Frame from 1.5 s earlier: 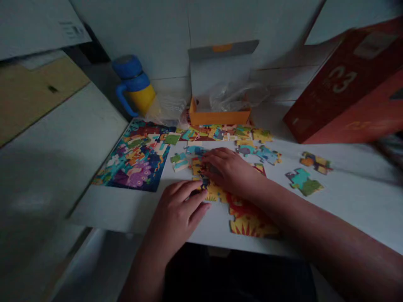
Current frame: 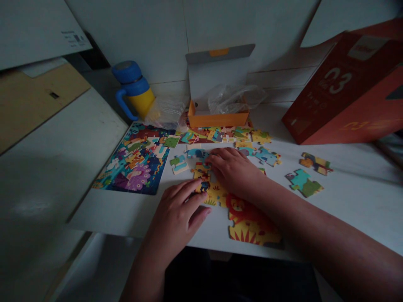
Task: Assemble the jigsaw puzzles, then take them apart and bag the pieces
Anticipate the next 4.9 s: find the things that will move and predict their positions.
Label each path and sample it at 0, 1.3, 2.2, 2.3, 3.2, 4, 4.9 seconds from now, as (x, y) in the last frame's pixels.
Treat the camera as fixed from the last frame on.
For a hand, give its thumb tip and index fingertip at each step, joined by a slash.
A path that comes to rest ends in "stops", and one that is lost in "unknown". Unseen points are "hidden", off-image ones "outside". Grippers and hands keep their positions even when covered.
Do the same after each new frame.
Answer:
blue and yellow elephant-front puzzle piece: (212, 163) (219, 157) (217, 167) (217, 167) (217, 175) stops
left hand: (207, 208)/(209, 196) (206, 207)/(209, 198) (205, 210)/(207, 204) (205, 211)/(207, 204) (206, 211)/(207, 203) (205, 210)/(207, 203) (197, 157)/(192, 149)
right hand: (213, 166)/(207, 161) (216, 165)/(228, 152) (222, 163)/(223, 161) (221, 164)/(223, 162) (223, 171)/(222, 169) (213, 184)/(209, 173) (217, 175)/(214, 169)

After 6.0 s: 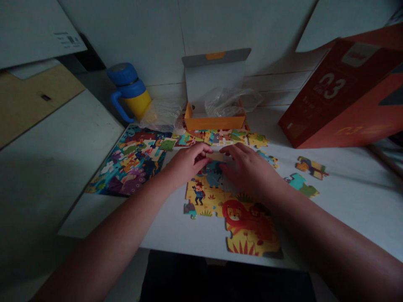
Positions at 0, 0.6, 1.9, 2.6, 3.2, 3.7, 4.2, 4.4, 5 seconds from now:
blue and yellow baby-elephant puzzle piece: (269, 160) (269, 160) (257, 158) (229, 176) (230, 180) stops
cloud and green bush puzzle piece: (173, 171) (173, 171) (173, 171) (173, 171) (173, 171) (173, 171) (174, 166) (174, 166) (188, 155)
left hand: (207, 160)/(213, 154) (209, 163)/(213, 154) (211, 169)/(211, 159) (209, 168)/(212, 160) (209, 168)/(212, 160) (194, 154)/(196, 150) (178, 173)/(176, 161) (177, 174)/(176, 162) (190, 151)/(185, 150)
right hand: (223, 165)/(220, 154) (219, 168)/(217, 154) (258, 164)/(269, 162) (234, 176)/(227, 171) (236, 181)/(231, 176) (235, 183)/(231, 175) stops

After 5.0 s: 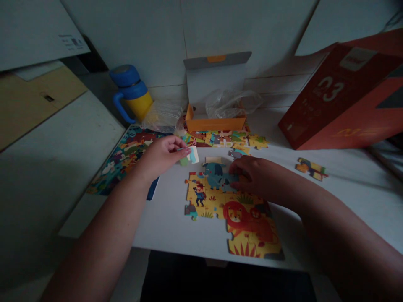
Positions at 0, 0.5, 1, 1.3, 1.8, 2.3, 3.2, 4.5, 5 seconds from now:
cloud and green bush puzzle piece: (190, 156) (194, 156) (197, 163) (198, 163) (221, 165) (231, 163) (236, 157) stops
yellow and turquoise hippo puzzle piece: (239, 152) (239, 152) (239, 152) (239, 152) hidden hidden (246, 149) (214, 168) (195, 171)
left hand: (191, 152)/(186, 150) (196, 157)/(196, 147) (197, 163)/(199, 155) (198, 162)/(199, 155) (218, 170)/(216, 156) (207, 169)/(207, 170) (209, 172)/(208, 173) (212, 173)/(214, 162) (197, 163)/(195, 162)
right hand: (234, 183)/(232, 176) (234, 183)/(233, 175) (234, 183)/(232, 176) (235, 183)/(233, 176) (226, 163)/(223, 162) (235, 160)/(231, 155) (243, 149)/(243, 147) (218, 177)/(222, 170) (216, 221)/(209, 194)

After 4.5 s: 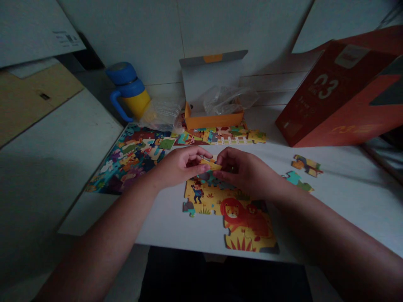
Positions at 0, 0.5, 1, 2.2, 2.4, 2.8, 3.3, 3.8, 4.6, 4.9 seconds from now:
yellow and turquoise hippo puzzle piece: (211, 165) (192, 169) (189, 169) (183, 191) stops
green treetop puzzle piece: (166, 144) (166, 144) (166, 144) (166, 144) (166, 144) (166, 144) (167, 145) (165, 148) (167, 156) (190, 159)
left hand: (210, 170)/(211, 160) (195, 160)/(193, 160) (190, 160)/(187, 163) (191, 186)/(180, 184) (190, 185)/(178, 181) (191, 185)/(177, 180) (167, 145)/(170, 141) (168, 150)/(170, 144) (172, 147)/(171, 140) (189, 148)/(185, 146)
right hand: (215, 174)/(219, 167) (213, 217)/(207, 191) (215, 208)/(208, 193) (220, 199)/(217, 189) (220, 199)/(216, 188) (221, 198)/(213, 186) (220, 200)/(213, 187) (220, 200)/(214, 188) (218, 201)/(214, 188) (219, 162)/(218, 154)

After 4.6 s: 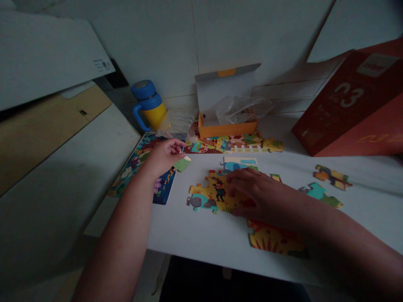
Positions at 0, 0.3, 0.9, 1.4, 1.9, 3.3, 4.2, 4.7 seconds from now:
green treetop puzzle piece: (182, 164) (205, 167) (226, 182) (266, 163) (269, 163) (264, 164) stops
cream puzzle piece with tree and cloud: hidden hidden hidden hidden hidden hidden (162, 151) (201, 155)
left hand: (187, 155)/(186, 148) (204, 156)/(200, 154) (224, 171)/(218, 168) (206, 157)/(203, 158) (207, 161)/(205, 163) (200, 163)/(200, 166) (168, 154)/(159, 153) (199, 157)/(195, 157)
right hand: (234, 211)/(230, 197) (235, 171)/(234, 163) (229, 179)/(225, 173) (270, 156)/(262, 152) (275, 158)/(266, 153) (261, 163)/(261, 158) (255, 163)/(255, 165) (254, 164)/(255, 166)

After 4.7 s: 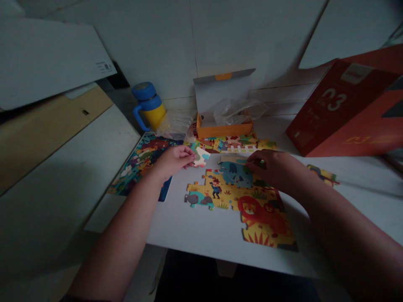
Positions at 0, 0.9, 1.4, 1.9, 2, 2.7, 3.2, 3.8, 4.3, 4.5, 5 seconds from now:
cream puzzle piece with tree and cloud: (199, 154) (205, 156) (213, 162) (213, 162) (212, 162) (204, 161) (205, 161) (206, 159) (193, 161) stops
left hand: (197, 156)/(193, 157) (199, 161)/(199, 158) (208, 166)/(205, 164) (209, 167)/(205, 163) (209, 166)/(205, 163) (199, 167)/(200, 153) (199, 166)/(201, 153) (201, 164)/(200, 156) (186, 161)/(183, 153) (172, 153)/(170, 149) (167, 165)/(159, 158)

